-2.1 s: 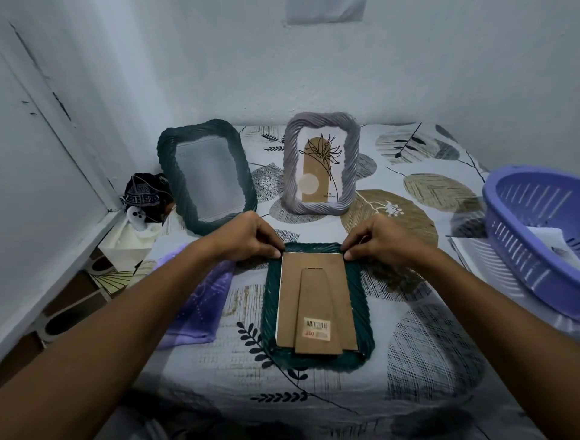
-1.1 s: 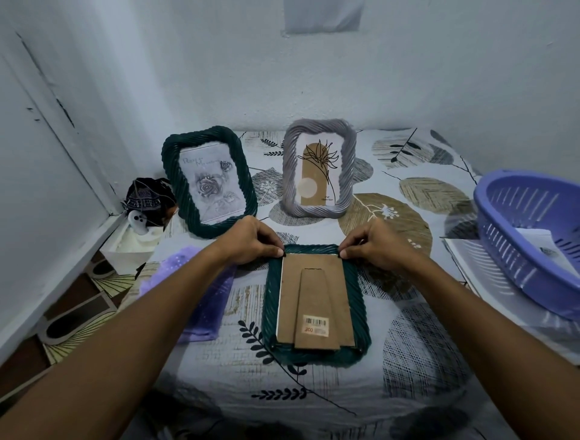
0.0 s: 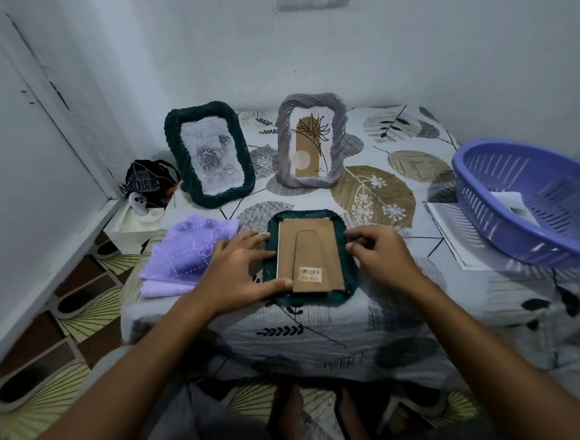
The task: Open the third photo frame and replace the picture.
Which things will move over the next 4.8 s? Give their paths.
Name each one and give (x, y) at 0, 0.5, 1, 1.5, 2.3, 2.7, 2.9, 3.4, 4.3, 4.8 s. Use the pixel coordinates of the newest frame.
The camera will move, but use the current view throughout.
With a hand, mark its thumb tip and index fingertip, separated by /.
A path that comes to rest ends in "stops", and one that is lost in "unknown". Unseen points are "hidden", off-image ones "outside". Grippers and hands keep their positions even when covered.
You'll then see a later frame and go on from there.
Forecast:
left hand: (292, 282)/(276, 251) (292, 309)/(281, 257) (287, 297)/(281, 277) (296, 306)/(272, 283) (298, 304)/(279, 279) (298, 304)/(280, 281) (299, 305)/(276, 278) (300, 305)/(282, 283) (304, 301)/(277, 273) (300, 300)/(278, 274)
right hand: (347, 243)/(343, 229) (332, 297)/(339, 250) (347, 284)/(348, 278) (336, 303)/(349, 280) (332, 299)/(343, 276) (333, 300)/(343, 275) (334, 300)/(343, 279) (336, 300)/(344, 277) (334, 302)/(349, 255) (329, 308)/(339, 261)

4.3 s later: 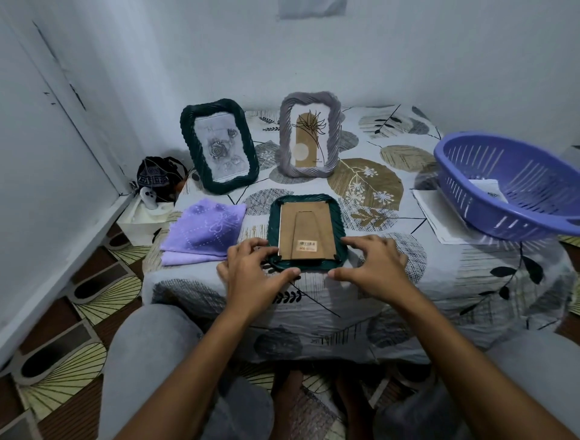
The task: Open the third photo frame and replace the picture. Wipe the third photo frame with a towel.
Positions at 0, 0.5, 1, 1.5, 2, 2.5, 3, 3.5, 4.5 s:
green photo frame with kitten picture: (307, 232) (307, 232) (307, 232) (307, 225) (329, 182) (329, 198) (324, 216) (318, 215) (311, 215)
left hand: (302, 266)/(278, 245) (298, 266)/(279, 247) (283, 216)/(273, 210) (282, 198)/(280, 206) (327, 151)/(332, 163) (292, 175)/(308, 181) (279, 190)/(292, 208) (282, 180)/(289, 210) (196, 257)/(175, 211)
right hand: (327, 268)/(341, 230) (323, 273)/(333, 236) (346, 225)/(349, 215) (343, 216)/(338, 206) (328, 174)/(333, 158) (359, 169)/(356, 164) (353, 192)/(345, 202) (346, 187)/(346, 205) (229, 201)/(244, 212)

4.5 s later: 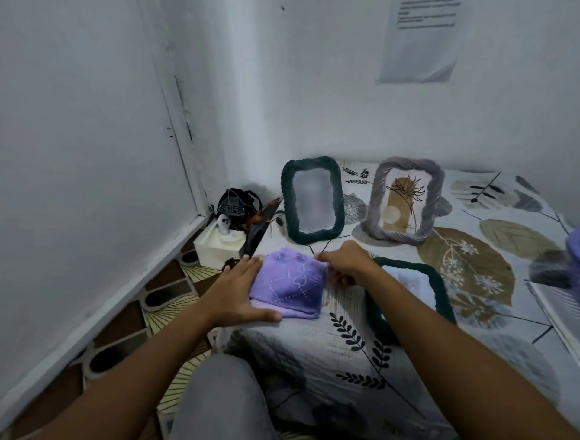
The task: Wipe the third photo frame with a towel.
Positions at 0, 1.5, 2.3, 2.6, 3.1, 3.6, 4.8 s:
lavender towel: (289, 283) (452, 277) (431, 285) (443, 276) (424, 280) (422, 280) (448, 315)
left hand: (280, 315)/(261, 256) (392, 338)/(371, 268) (392, 338)/(374, 270) (393, 339)/(375, 271) (392, 339)/(373, 271) (392, 340)/(374, 271) (390, 345)/(373, 272)
right hand: (314, 256)/(327, 271) (425, 257)/(447, 266) (395, 296)/(382, 278) (415, 282)/(398, 267) (389, 285)/(377, 268) (392, 288)/(378, 272) (431, 336)/(402, 318)

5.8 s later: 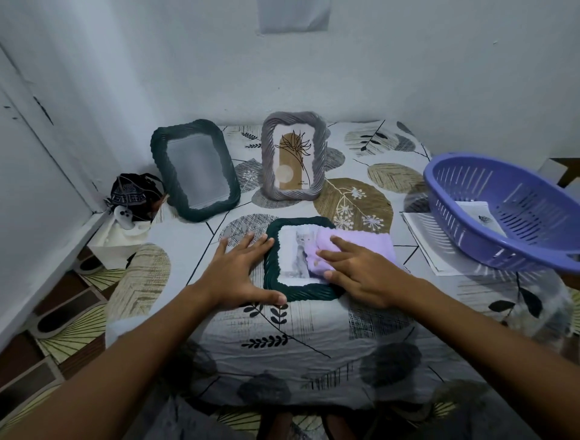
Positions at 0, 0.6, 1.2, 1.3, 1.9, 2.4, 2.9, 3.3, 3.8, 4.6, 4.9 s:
lavender towel: (350, 250) (347, 233) (345, 231) (339, 230) (327, 261) (319, 244) (341, 232) (328, 259) (319, 248) (323, 263) (323, 263)
right hand: (323, 269)/(313, 259) (309, 238)/(308, 227) (308, 234)/(309, 222) (298, 233)/(302, 222) (303, 281)/(288, 264) (287, 261)/(279, 242) (305, 240)/(308, 224) (301, 280)/(288, 267) (283, 266)/(277, 250) (290, 286)/(277, 273) (291, 285)/(276, 274)

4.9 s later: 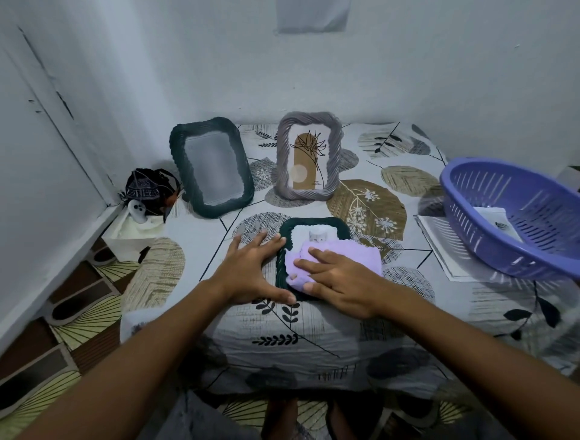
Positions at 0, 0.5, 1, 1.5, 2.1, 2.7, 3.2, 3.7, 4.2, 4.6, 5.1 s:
lavender towel: (335, 263) (335, 264) (366, 251) (338, 262) (343, 237) (342, 234) (357, 235) (360, 233) (371, 265) (371, 240) (379, 277)
right hand: (303, 284)/(288, 272) (302, 283)/(287, 270) (340, 264)/(335, 253) (302, 278)/(290, 269) (306, 242)/(307, 225) (303, 238)/(306, 226) (318, 231)/(326, 221) (320, 231)/(326, 220) (331, 258)/(334, 250) (331, 234)/(335, 230) (344, 278)/(340, 292)

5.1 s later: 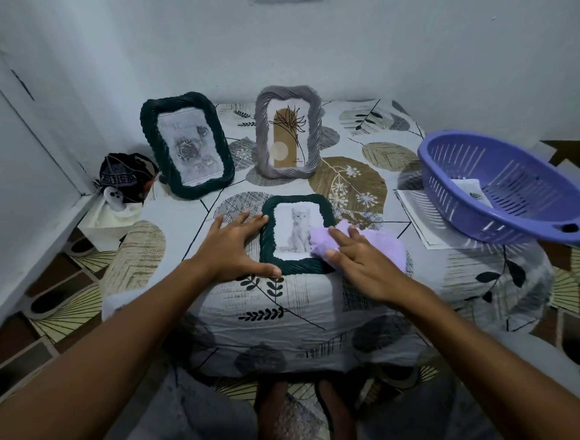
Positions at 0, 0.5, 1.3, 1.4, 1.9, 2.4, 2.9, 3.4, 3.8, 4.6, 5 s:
lavender towel: (360, 248) (346, 245) (322, 216) (322, 209) (338, 210) (335, 226) (322, 237) (333, 211) (319, 218) (322, 213) (322, 238)
right hand: (326, 250)/(323, 265) (309, 246)/(303, 253) (281, 216)/(273, 209) (281, 207)/(276, 200) (293, 206)/(298, 197) (304, 236)/(297, 225) (289, 254)/(277, 239) (293, 216)/(298, 202) (280, 230)/(280, 213) (280, 220)/(282, 205) (286, 252)/(275, 241)

